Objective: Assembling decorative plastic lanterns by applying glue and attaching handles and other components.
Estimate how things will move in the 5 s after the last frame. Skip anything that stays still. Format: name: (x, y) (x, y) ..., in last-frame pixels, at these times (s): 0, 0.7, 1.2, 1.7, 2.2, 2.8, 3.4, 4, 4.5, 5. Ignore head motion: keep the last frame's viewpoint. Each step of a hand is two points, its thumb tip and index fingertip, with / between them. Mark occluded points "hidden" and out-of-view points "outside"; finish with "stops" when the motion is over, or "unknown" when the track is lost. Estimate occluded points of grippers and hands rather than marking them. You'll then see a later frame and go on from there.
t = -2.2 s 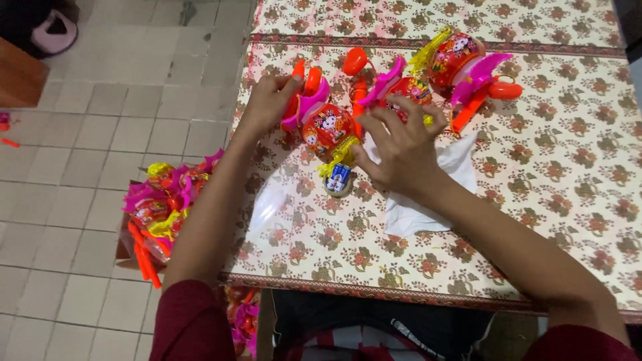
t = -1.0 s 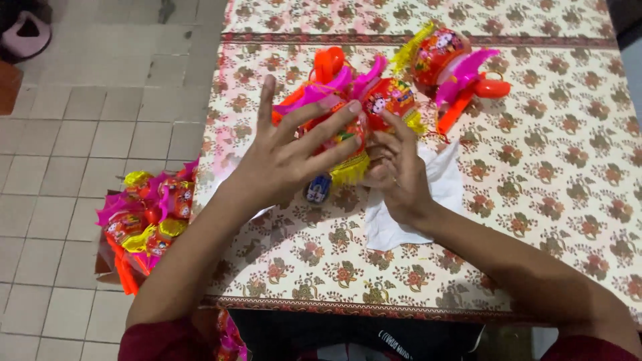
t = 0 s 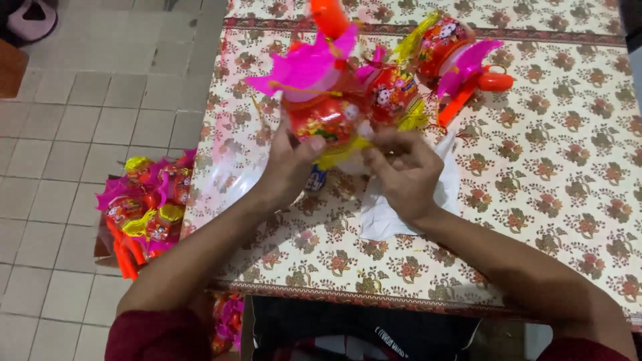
red lantern with pink roof and yellow fringe: (319, 108) (331, 126) (295, 94) (303, 101) (336, 123) (320, 108) (307, 104) (310, 108) (308, 108) (319, 111)
orange tube lantern handle: hidden hidden hidden hidden hidden (276, 56) hidden hidden (362, 60) (377, 73)
left hand: (331, 140)/(326, 106) (339, 174)/(337, 113) (303, 130)/(297, 85) (317, 142)/(305, 91) (351, 176)/(328, 114) (335, 151)/(312, 100) (304, 139)/(296, 86) (305, 145)/(302, 86) (278, 125)/(295, 82) (290, 139)/(299, 80)
right hand: (367, 150)/(385, 125) (375, 152)/(362, 162) (353, 174)/(340, 180) (359, 175)/(354, 183) (365, 164)/(359, 178) (362, 169)/(354, 150) (353, 186)/(350, 191) (347, 182)/(356, 193) (349, 186)/(362, 169) (352, 180)/(364, 193)

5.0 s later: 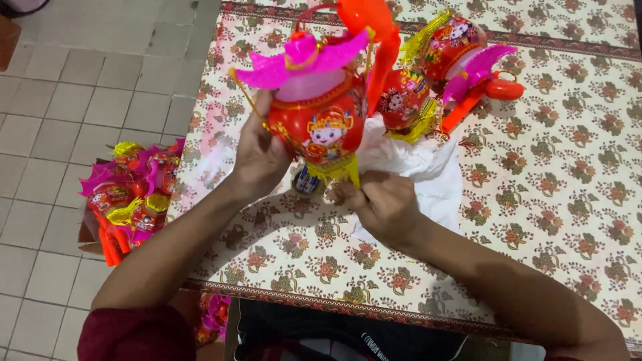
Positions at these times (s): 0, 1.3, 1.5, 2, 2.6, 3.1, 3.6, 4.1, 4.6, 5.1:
red lantern with pink roof and yellow fringe: (316, 112) (336, 131) (345, 131) (305, 98) (317, 103) (279, 86) (271, 135) (227, 92) (265, 99) (286, 100)
orange tube lantern handle: (381, 75) hidden hidden hidden hidden hidden (371, 128) (350, 128) (378, 113) (380, 121)
left hand: (281, 142)/(296, 76) (330, 189)/(306, 85) (344, 192)/(306, 88) (315, 154)/(270, 72) (325, 152)/(282, 82) (290, 142)/(248, 53) (246, 178)/(265, 71) (156, 99)/(208, 43) (239, 86)/(260, 50) (294, 102)/(280, 65)
right hand: (347, 187)/(359, 201) (338, 198)/(335, 196) (348, 186)/(352, 215) (344, 191)/(342, 208) (353, 174)/(345, 180) (360, 190)/(353, 184) (387, 116)/(419, 61) (334, 143)/(334, 118) (391, 112)/(373, 98) (375, 124)/(380, 100)

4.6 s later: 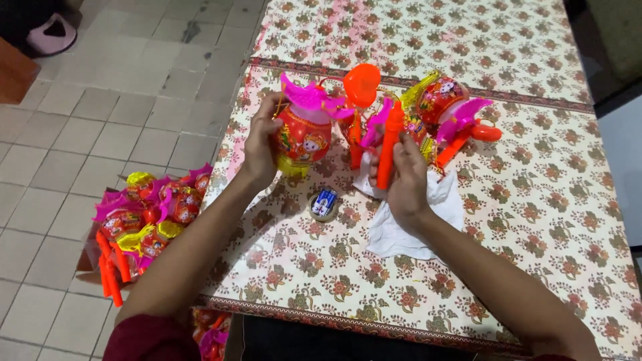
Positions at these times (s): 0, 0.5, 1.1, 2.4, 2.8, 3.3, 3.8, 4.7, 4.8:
red lantern with pink roof and yellow fringe: (303, 130) (316, 133) (294, 132) (289, 126) stops
orange tube lantern handle: (388, 145) (390, 151) (373, 146) (380, 196) (375, 196) (373, 195) (370, 190) (379, 217) (373, 217)
left hand: (282, 120)/(297, 94) (324, 134)/(310, 106) (311, 129)/(292, 102) (367, 193)/(364, 177) (364, 193)/(365, 180) (360, 191)/(360, 176) (361, 189)/(360, 173) (328, 147)/(340, 122) (328, 150)/(343, 132)
right hand: (400, 144)/(383, 133) (387, 154)/(389, 135) (386, 151)/(372, 144) (379, 194)/(377, 185) (376, 198)/(367, 190) (372, 197)/(368, 182) (374, 200)/(373, 178) (364, 208)/(362, 194) (359, 209)/(357, 194)

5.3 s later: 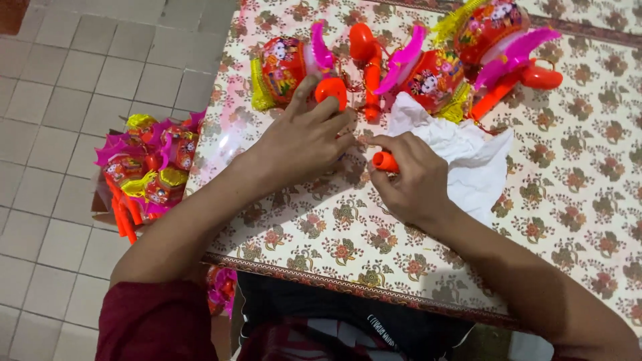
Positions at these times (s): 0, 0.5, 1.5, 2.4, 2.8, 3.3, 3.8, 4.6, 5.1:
orange tube lantern handle: (385, 161) (391, 160) (401, 150) (389, 158) (400, 163) (384, 153) (382, 162) (385, 156) (386, 153)
blue and white battery: (344, 152) (360, 144) hidden hidden hidden hidden hidden hidden hidden
blue and white battery: (327, 160) (327, 160) hidden (373, 148) (395, 160) hidden hidden hidden hidden
left hand: (336, 158)/(347, 138) (359, 148)/(353, 127) (340, 160)/(342, 142) (379, 156)/(376, 135) (364, 154)/(369, 131) (368, 158)/(378, 145) (369, 160)/(373, 154) (364, 159)/(372, 153) (359, 148)/(368, 143)
right hand: (374, 162)/(370, 141) (387, 167)/(377, 148) (392, 156)/(381, 136) (377, 165)/(376, 144) (404, 180)/(383, 143) (375, 158)/(384, 139) (372, 170)/(376, 154) (383, 161)/(388, 148) (391, 159)/(390, 143)

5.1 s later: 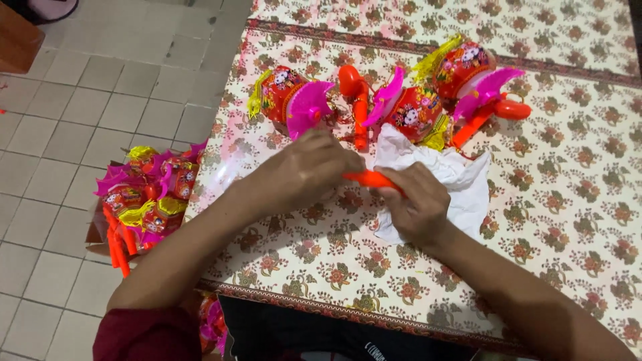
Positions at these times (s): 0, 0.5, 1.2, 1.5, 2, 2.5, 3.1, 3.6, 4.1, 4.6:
red lantern with pink roof and yellow fringe: (287, 98) (287, 98) (287, 98) (287, 98) (287, 98) (287, 98) (320, 128) (336, 146) stops
orange tube lantern handle: (375, 180) (377, 181) (374, 180) (372, 190) (368, 196) (389, 176) (412, 164) (420, 160) (419, 166) (413, 165)
left hand: (350, 177)/(357, 171) (350, 181)/(359, 168) (353, 184)/(360, 169) (348, 191)/(368, 183) (349, 197)/(369, 190) (284, 113)/(311, 77) (300, 101)/(314, 112) (315, 117)/(326, 140) (324, 121)/(338, 138) (317, 122)/(333, 129)
right hand: (380, 186)/(378, 172) (391, 184)/(384, 173) (375, 195)/(374, 177) (382, 193)/(368, 190) (376, 196)/(363, 198) (398, 167)/(379, 174) (422, 164)/(399, 148) (428, 169)/(405, 157) (432, 165)/(405, 164) (421, 172)/(400, 165)

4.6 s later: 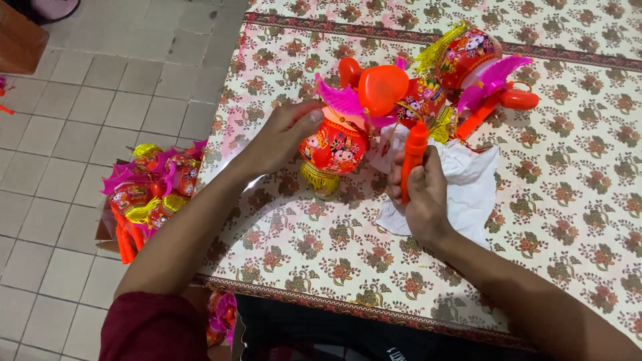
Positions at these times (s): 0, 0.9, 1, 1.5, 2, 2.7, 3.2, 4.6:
red lantern with pink roof and yellow fringe: (335, 140) (286, 87) (287, 86) (282, 93) stops
orange tube lantern handle: (412, 158) (400, 144) (398, 146) (373, 168) (370, 176) (367, 177) (374, 182) (387, 179)
left hand: (314, 115)/(331, 123) (294, 114)/(283, 56) (291, 109)/(280, 48) (365, 189)/(377, 143) (364, 178)/(358, 155) (358, 175)/(361, 160) (360, 182)/(357, 159) (358, 157)/(344, 148)
right hand: (420, 165)/(399, 158) (395, 152)/(401, 127) (394, 154)/(400, 129) (386, 171)/(382, 155) (370, 181)/(374, 162) (379, 177)/(371, 160) (362, 184)/(370, 164) (370, 177)/(382, 159)

